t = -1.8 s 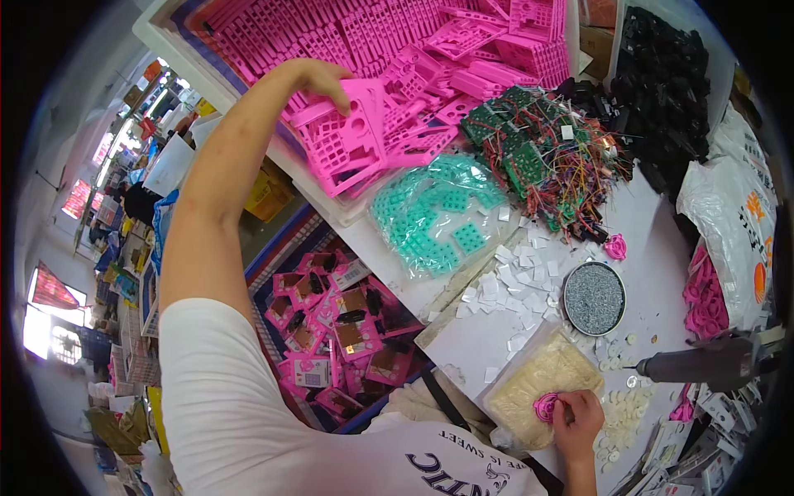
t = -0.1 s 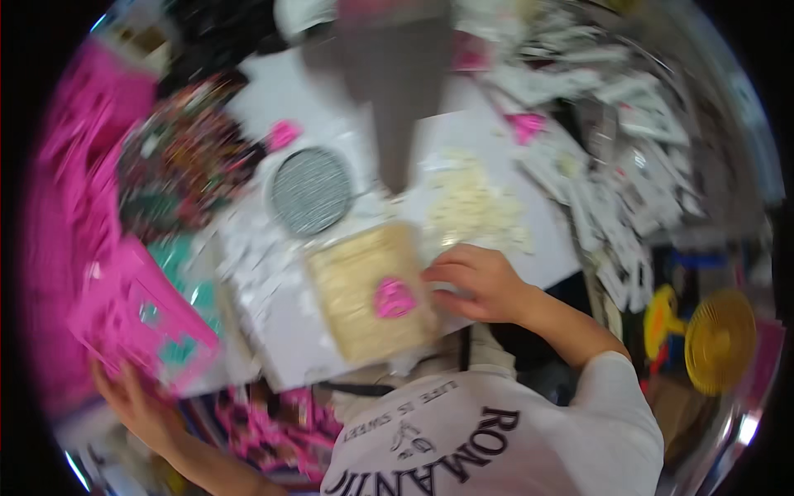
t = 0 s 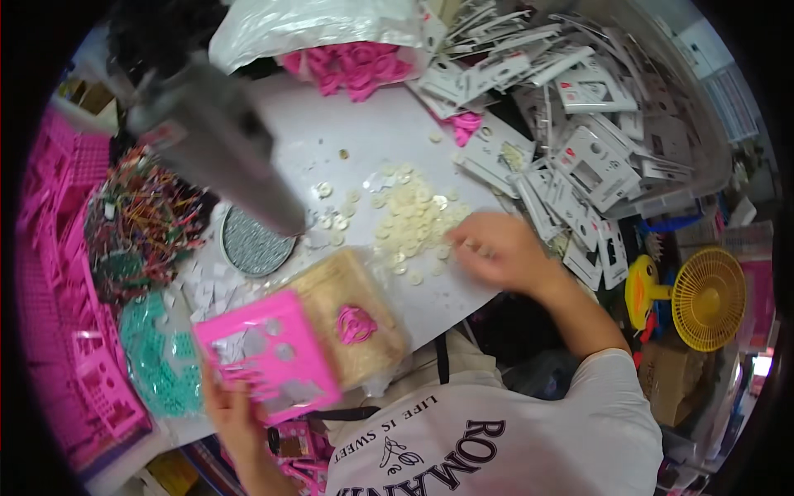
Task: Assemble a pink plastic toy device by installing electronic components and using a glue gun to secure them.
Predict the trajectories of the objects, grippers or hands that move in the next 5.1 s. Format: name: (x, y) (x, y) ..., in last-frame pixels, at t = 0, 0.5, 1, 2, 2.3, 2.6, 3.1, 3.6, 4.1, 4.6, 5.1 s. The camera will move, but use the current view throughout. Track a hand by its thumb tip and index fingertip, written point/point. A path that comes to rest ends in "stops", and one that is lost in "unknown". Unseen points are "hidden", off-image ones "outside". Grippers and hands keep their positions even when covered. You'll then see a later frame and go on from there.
pink plastic toy housing: (267, 356) (302, 317) (344, 327) (312, 329) (313, 331) (305, 330) (284, 327) (273, 332) (288, 328) (300, 298) (336, 334)
white printed faceplate: hidden (584, 126) (392, 328) (321, 346) (322, 348) (317, 347) (295, 337) (286, 341) (307, 331) (320, 304) (346, 331)
left hand: (227, 381)/(197, 355) (279, 347)/(241, 313) (265, 330)/(311, 290) (339, 364)/(241, 335) (338, 367)/(247, 339) (339, 363)/(242, 340) (307, 355)/(217, 338) (246, 358)/(207, 339) (208, 340)/(235, 326) (247, 344)/(270, 343) (306, 381)/(323, 349)
right hand: (467, 249)/(460, 233) (610, 127)/(609, 134) (403, 302)/(388, 296) (341, 349)/(319, 312) (338, 356)/(318, 314) (339, 364)/(311, 319) (355, 383)/(319, 329) (365, 389)/(320, 337) (364, 374)/(339, 329) (369, 337)/(346, 304) (387, 318)/(352, 284)

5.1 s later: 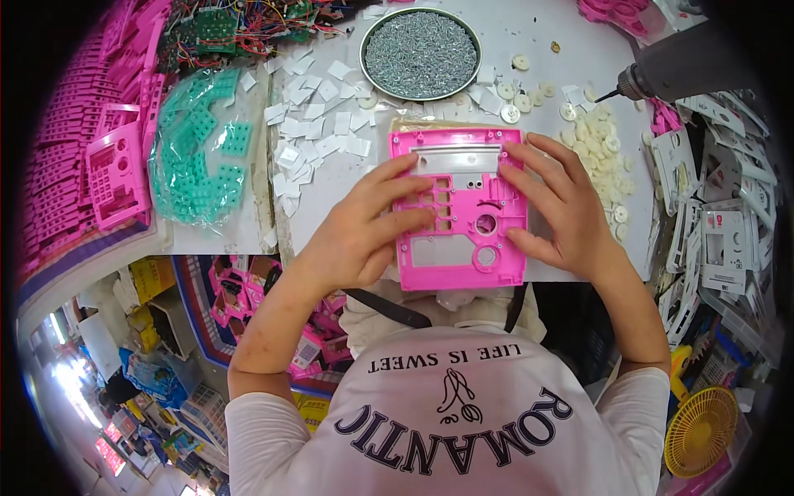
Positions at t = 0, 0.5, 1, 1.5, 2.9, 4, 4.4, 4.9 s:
pink plastic toy housing: (458, 208) (457, 197) (455, 193) (453, 192) (453, 192) (453, 192) (453, 192) (463, 191)
white printed faceplate: (454, 211) (454, 157) stops
small white plastic disc: hidden hidden (502, 178) (490, 226) (480, 217) stops
gray electric screwdriver: (682, 64) (682, 64) (682, 64) (682, 64) outside (673, 320) (679, 311) (636, 254)
left hand: (380, 240)/(429, 215) (442, 263)/(456, 232) (468, 224)/(464, 208) (469, 240)/(469, 226) (419, 52)/(402, 56) (483, 277)/(483, 259) (486, 291)/(480, 265) (475, 267)/(476, 224)
right hand: (516, 226)/(510, 168) (537, 156)/(531, 127) (514, 164)/(506, 150) (501, 226)/(502, 216) unknown

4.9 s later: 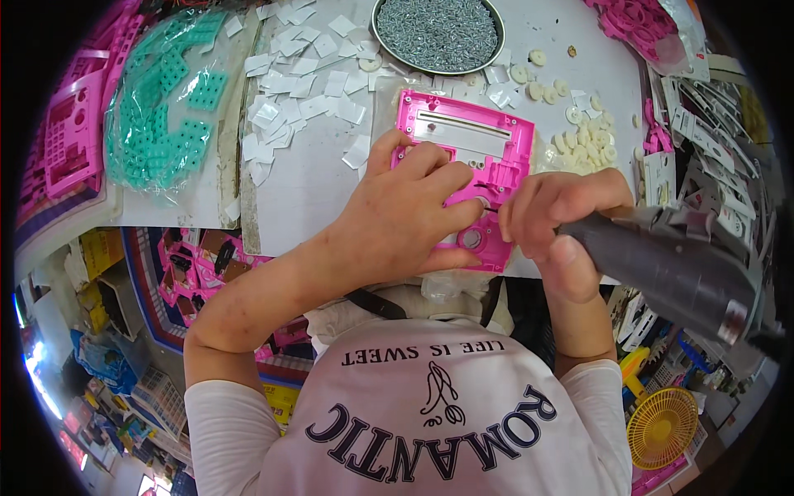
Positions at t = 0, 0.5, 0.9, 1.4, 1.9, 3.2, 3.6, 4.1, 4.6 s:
gray electric screwdriver: (645, 267) (657, 257) (668, 286) (636, 271) (698, 228) (708, 218) (695, 136) hidden hidden
teal rubber keypad: hidden (205, 90) (205, 90) (205, 90) (205, 90) (205, 90) (199, 77) (447, 254) (438, 205)
left hand: (465, 259)/(471, 213) (466, 255)/(474, 210) (475, 234)/(487, 212) (468, 219)/(470, 204) (431, 200)/(441, 170) (304, 130)/(309, 114) (207, 92)/(190, 80) (439, 246)/(426, 230) (356, 240)/(345, 220)
right hand: (556, 249)/(566, 195) (581, 267)/(581, 184) (620, 308)/(638, 216) (537, 253)/(550, 205) (659, 242)/(649, 132) (678, 252)/(670, 155) (680, 146)/(713, 111) (474, 250)/(472, 197) (451, 218)/(454, 194)

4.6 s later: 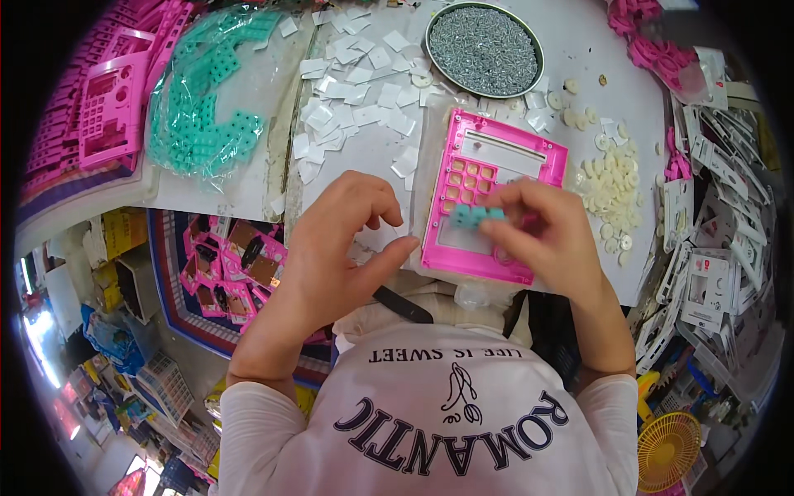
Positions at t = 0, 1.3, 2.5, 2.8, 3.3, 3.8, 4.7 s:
teal rubber keypad: (476, 217) (467, 180) (467, 189) stops
green and brown wired circuit board: hidden outside (358, 0) outside hidden (462, 202) (398, 175)
left hand: (401, 242)/(395, 222) outside (299, 7)/(299, 14) outside outside (412, 216)/(415, 150) (376, 191)/(424, 143)
right hand: (488, 230)/(492, 208) (458, 284)/(456, 198) (469, 232)/(472, 219) (457, 240)/(457, 226) (493, 199)/(466, 163) (506, 187)/(451, 166) (540, 185)/(524, 168)

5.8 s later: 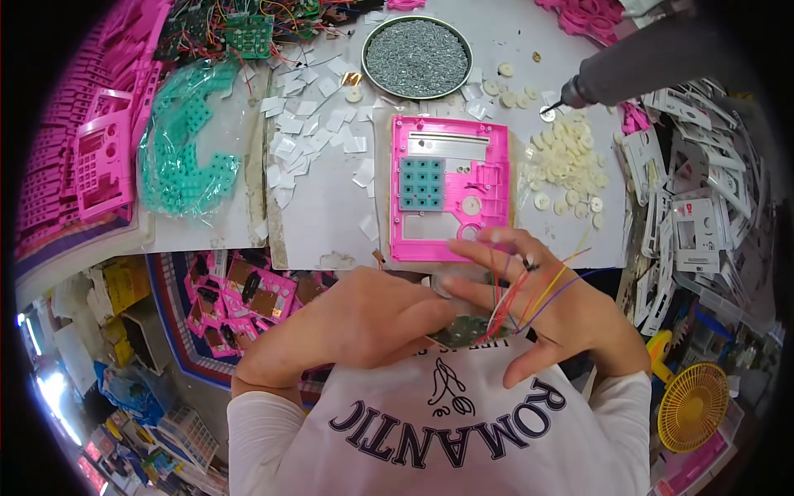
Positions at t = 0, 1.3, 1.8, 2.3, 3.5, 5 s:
gray electric screwdriver: (645, 62) (645, 62) (645, 62) (645, 62) (645, 62) (590, 148)
green and brown wired circuit board: (466, 325) (439, 186) (433, 178) (434, 187) stops
left hand: (428, 342)/(451, 313) (390, 294)/(390, 239) (428, 263)/(423, 207) (411, 144)/(412, 128) (425, 216)/(426, 211) (439, 248)/(415, 241)
right hand: (501, 395)/(453, 285) (440, 189)/(435, 143) (454, 239)/(440, 184) (442, 257)/(440, 188) unknown

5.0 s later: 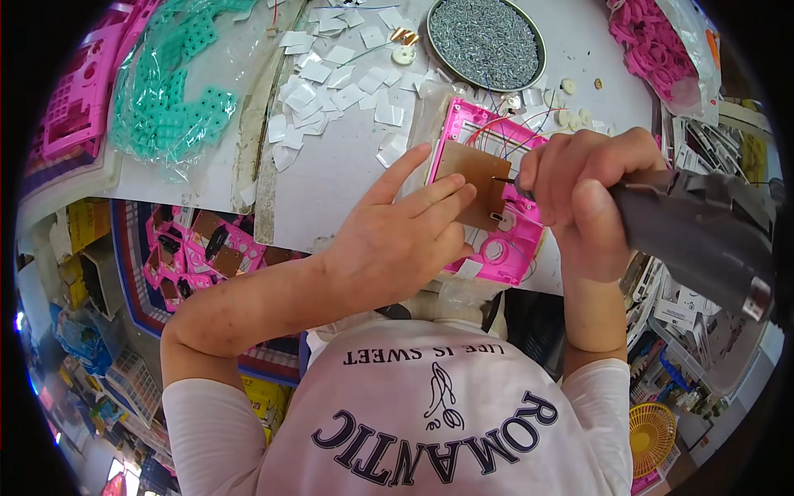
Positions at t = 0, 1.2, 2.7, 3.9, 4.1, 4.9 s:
gray electric screwdriver: (664, 223) (685, 266) (668, 284) (668, 255) (669, 261) (659, 259)
left hand: (457, 255)/(435, 243) (506, 108)/(498, 91) (446, 78)/(456, 64) (416, 243)/(414, 242) (405, 236)/(403, 241) (398, 219)/(409, 213)
right hand: (567, 191)/(593, 169) (684, 301)/(680, 240) (672, 330)/(676, 265) (692, 304)/(694, 251) (692, 311)/(694, 256) (681, 301)/(681, 244)

